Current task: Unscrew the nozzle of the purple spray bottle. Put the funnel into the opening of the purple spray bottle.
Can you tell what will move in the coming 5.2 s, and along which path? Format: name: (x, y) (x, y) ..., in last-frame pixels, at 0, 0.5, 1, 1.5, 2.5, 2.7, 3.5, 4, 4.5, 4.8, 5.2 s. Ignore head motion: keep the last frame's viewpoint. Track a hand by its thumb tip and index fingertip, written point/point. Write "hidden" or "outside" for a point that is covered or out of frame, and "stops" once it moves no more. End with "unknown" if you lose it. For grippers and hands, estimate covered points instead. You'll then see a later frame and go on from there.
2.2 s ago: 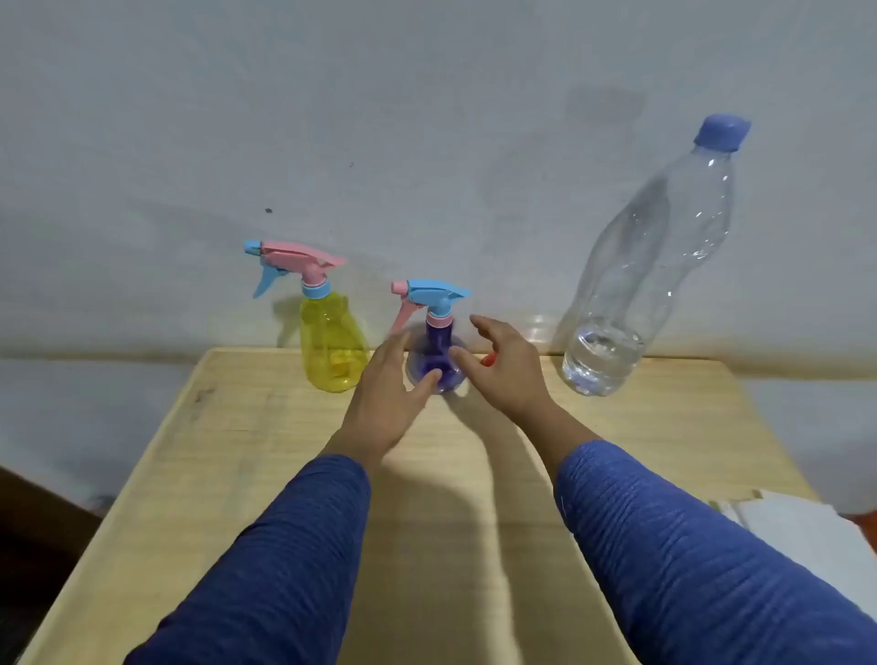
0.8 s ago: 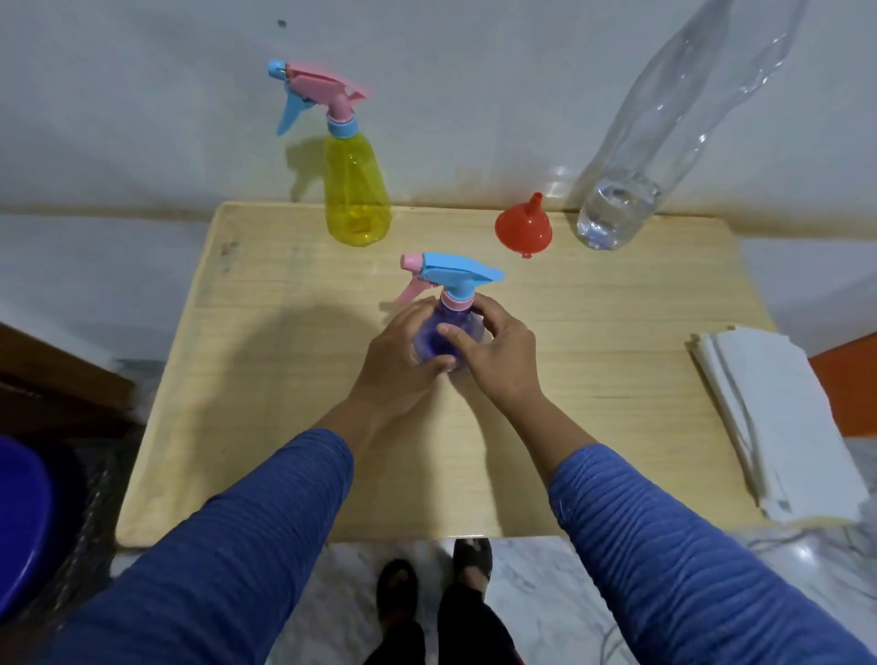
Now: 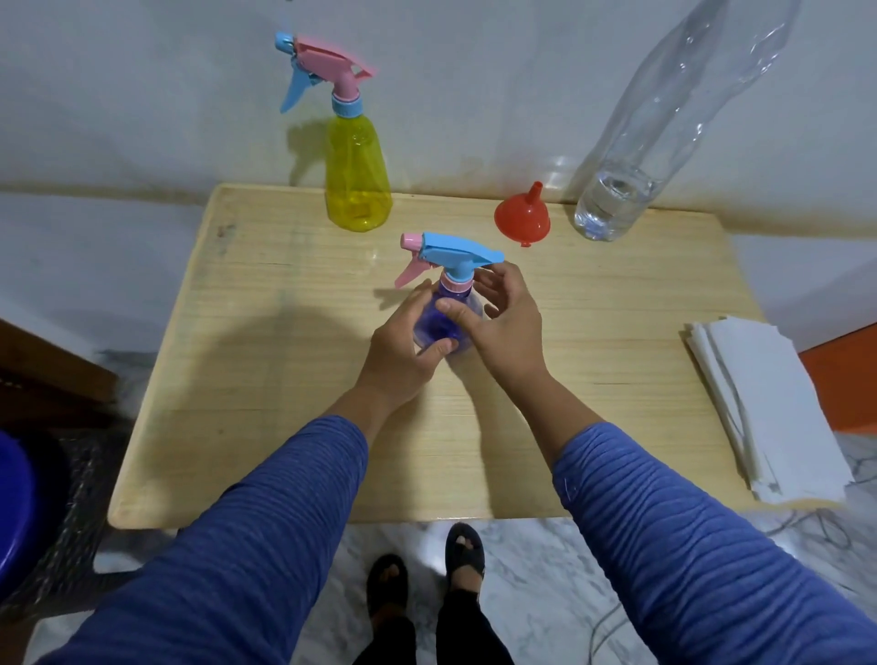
blue spray nozzle with pink trigger: (454, 255) (457, 261) (463, 260) (463, 258) (450, 163) (431, 94) (503, 260) (490, 280) (497, 281) stops
red funnel: (522, 217) (522, 217) (522, 217) (522, 217) (522, 217) (522, 217) (522, 217) (522, 217) (527, 208) (524, 208) (504, 201)
right hand: (440, 303)/(468, 269) (444, 289)/(471, 258) (451, 294)/(460, 257) (451, 295)/(461, 269) (431, 214)/(462, 201) (416, 155)/(449, 148) (506, 272)/(518, 281) (512, 266)/(531, 258) (501, 227)/(536, 205) (503, 226)/(538, 195) (492, 231)/(525, 180)

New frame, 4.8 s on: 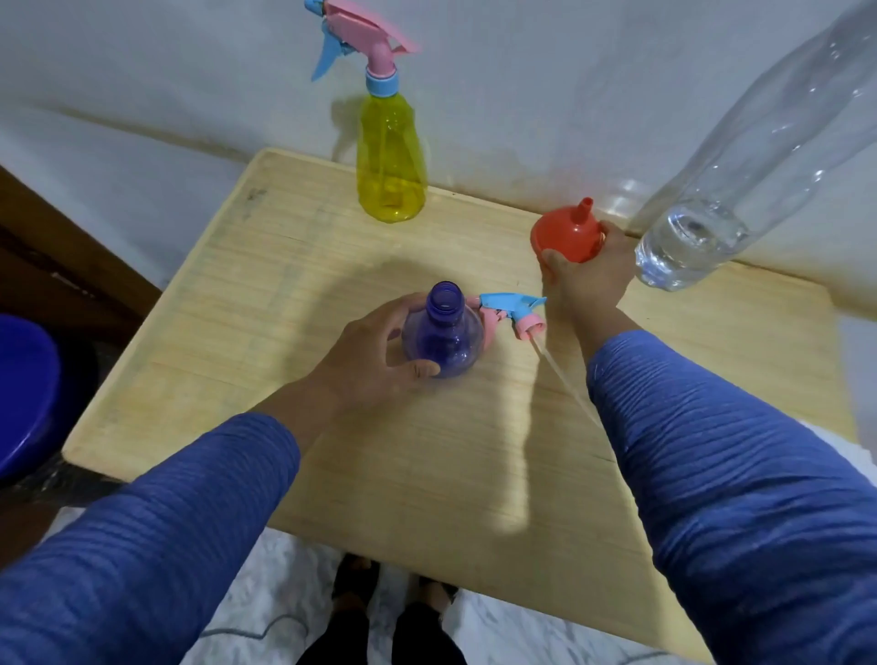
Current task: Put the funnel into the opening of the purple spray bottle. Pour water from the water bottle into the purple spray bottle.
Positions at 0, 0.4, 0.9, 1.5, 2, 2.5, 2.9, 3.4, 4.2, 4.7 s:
red funnel: (567, 233) (536, 223) (514, 252) (440, 263) (435, 277) (454, 266) stops
clear plastic water bottle: (761, 154) (761, 154) (761, 154) (761, 154) (761, 154) (761, 154) (761, 154) (810, 155) (830, 150) (800, 259)
left hand: (436, 367)/(435, 298) (436, 367)/(439, 298) (438, 373)/(442, 305) (438, 368)/(438, 304) (438, 367)/(435, 299) (404, 358)/(395, 286) (359, 226)/(349, 204) (682, 2)/outside outside outside
right hand: (539, 249)/(593, 222) (513, 253)/(572, 202) (543, 264)/(579, 189) (484, 297)/(471, 262) (471, 335)/(456, 279) (556, 309)/(572, 276) (586, 287)/(618, 291) outside outside outside

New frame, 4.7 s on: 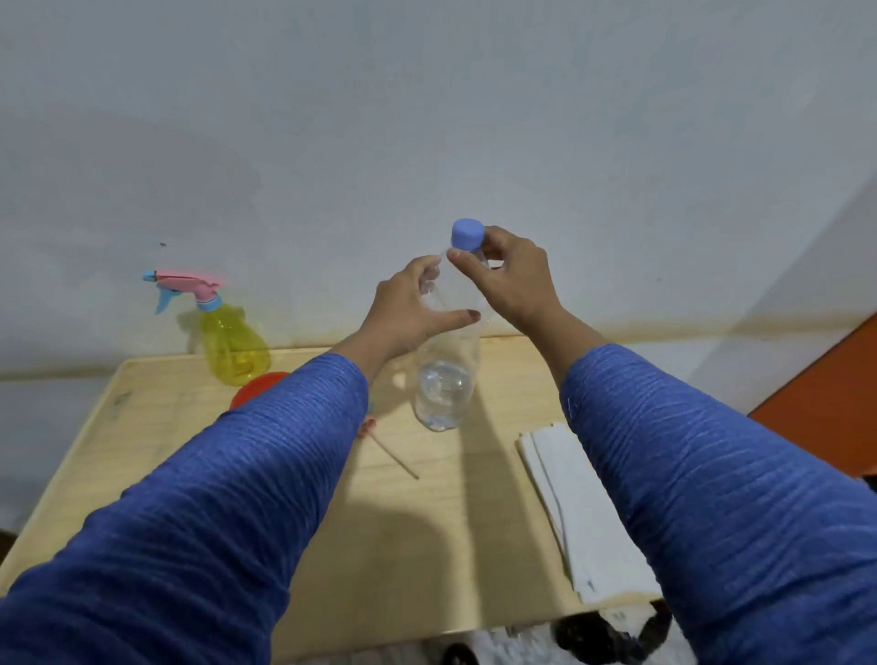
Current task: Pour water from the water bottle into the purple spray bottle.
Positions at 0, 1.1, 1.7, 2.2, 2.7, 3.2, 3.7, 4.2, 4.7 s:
clear plastic water bottle: (449, 343) (459, 382) (458, 384) (459, 380) (462, 369) (462, 365) (463, 366) (403, 351) (412, 392)
blue bottle cap: (467, 233) (477, 271) (473, 275) (531, 246) (502, 431) (496, 461) stops
left hand: (479, 314)/(438, 258) (482, 365)/(446, 293) (480, 365)/(443, 294) (482, 363)/(443, 292) (479, 363)/(437, 298) (475, 362)/(434, 297) (463, 370)/(399, 320) (302, 474)/(270, 469) (303, 461)/(283, 435)
right hand: (453, 250)/(459, 247) (451, 285)/(463, 253) (462, 283)/(450, 243) (516, 256)/(520, 224) (493, 437)/(517, 403) (496, 468)/(502, 446) (447, 391)/(477, 331) (376, 370)/(387, 298) (382, 415)/(368, 332)

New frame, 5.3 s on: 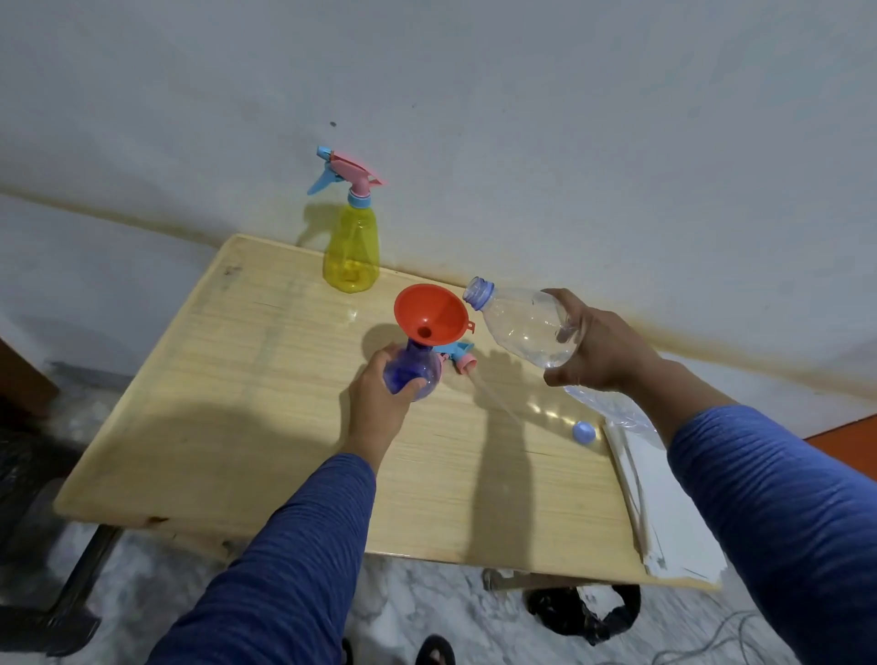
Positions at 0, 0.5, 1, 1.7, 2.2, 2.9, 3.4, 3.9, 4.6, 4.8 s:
clear plastic water bottle: (565, 348) (577, 344) (587, 340) (593, 338) (591, 336) (641, 280) (647, 311) (644, 318) (648, 311) (648, 311)
right hand: (543, 377)/(537, 295) (548, 370)/(538, 288) (546, 363)/(532, 285) (550, 361)/(532, 281) (548, 359)/(534, 279) (605, 282)/(659, 233) (612, 298)/(674, 276) (607, 320)/(672, 297) (523, 332)/(535, 305) (451, 353)/(452, 319)

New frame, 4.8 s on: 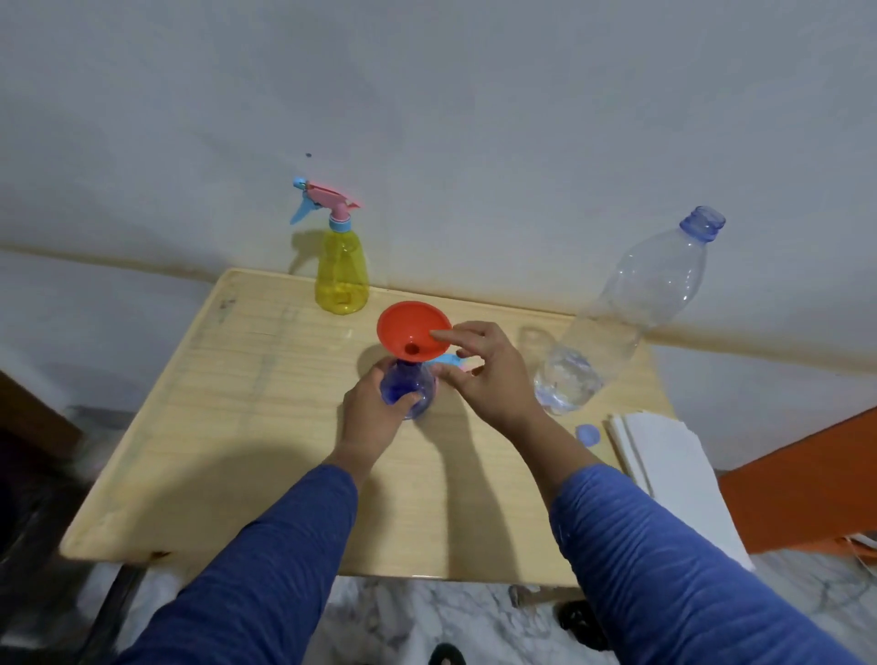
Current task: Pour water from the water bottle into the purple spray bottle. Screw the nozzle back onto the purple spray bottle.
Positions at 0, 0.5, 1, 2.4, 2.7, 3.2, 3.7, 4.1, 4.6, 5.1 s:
blue spray nozzle with pink trigger: (449, 361) (449, 361) (449, 361) (442, 347) (448, 257) (433, 209) (415, 319) (411, 328) (402, 332) (406, 324)
red funnel: (414, 330) (415, 326) (476, 297) (484, 333) stops
right hand: (433, 365)/(431, 332) (447, 351)/(439, 341) (507, 307)/(500, 298) (449, 354)/(461, 350) (451, 275)/(460, 274) (422, 245)/(436, 235) (408, 338)/(420, 316) (402, 346)/(411, 345) (392, 356)/(403, 340) (394, 351)/(405, 338)

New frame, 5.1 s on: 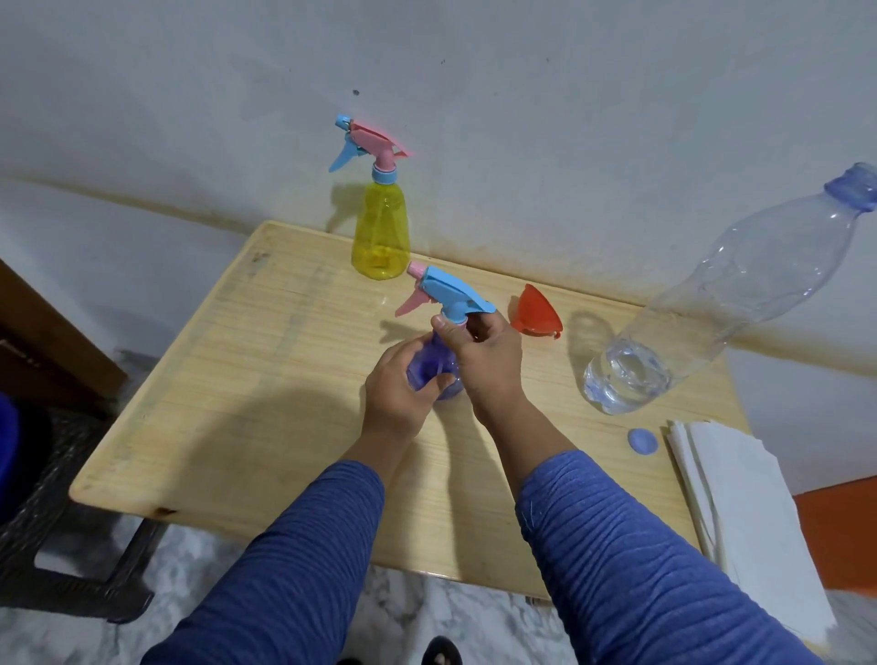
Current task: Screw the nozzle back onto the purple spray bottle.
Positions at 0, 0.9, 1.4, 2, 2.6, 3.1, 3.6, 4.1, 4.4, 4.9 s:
purple spray bottle body: (434, 365) (434, 365) (435, 367) (435, 367) (434, 366) (434, 366) (430, 364) (430, 372) (453, 384) (502, 403)
blue spray nozzle with pink trigger: (451, 292) (450, 297) (458, 294) (464, 298) (465, 301) (464, 301) (464, 300) (465, 293) (496, 295) (502, 281)
left hand: (450, 376)/(427, 338) (450, 377)/(428, 336) (451, 377)/(432, 338) (451, 375)/(431, 339) (451, 377)/(429, 336) (451, 377)/(429, 336) (435, 372)/(428, 336) (437, 392)/(425, 342) (425, 386)/(417, 349) (356, 403)/(329, 349)
right hand: (434, 322)/(447, 309) (443, 329)/(443, 317) (434, 334)/(444, 313) (437, 337)/(445, 314) (441, 336)/(441, 326) (441, 335)/(445, 320) (422, 336)/(458, 320) (433, 347)/(471, 314) (456, 347)/(465, 322) (460, 302)/(459, 283)

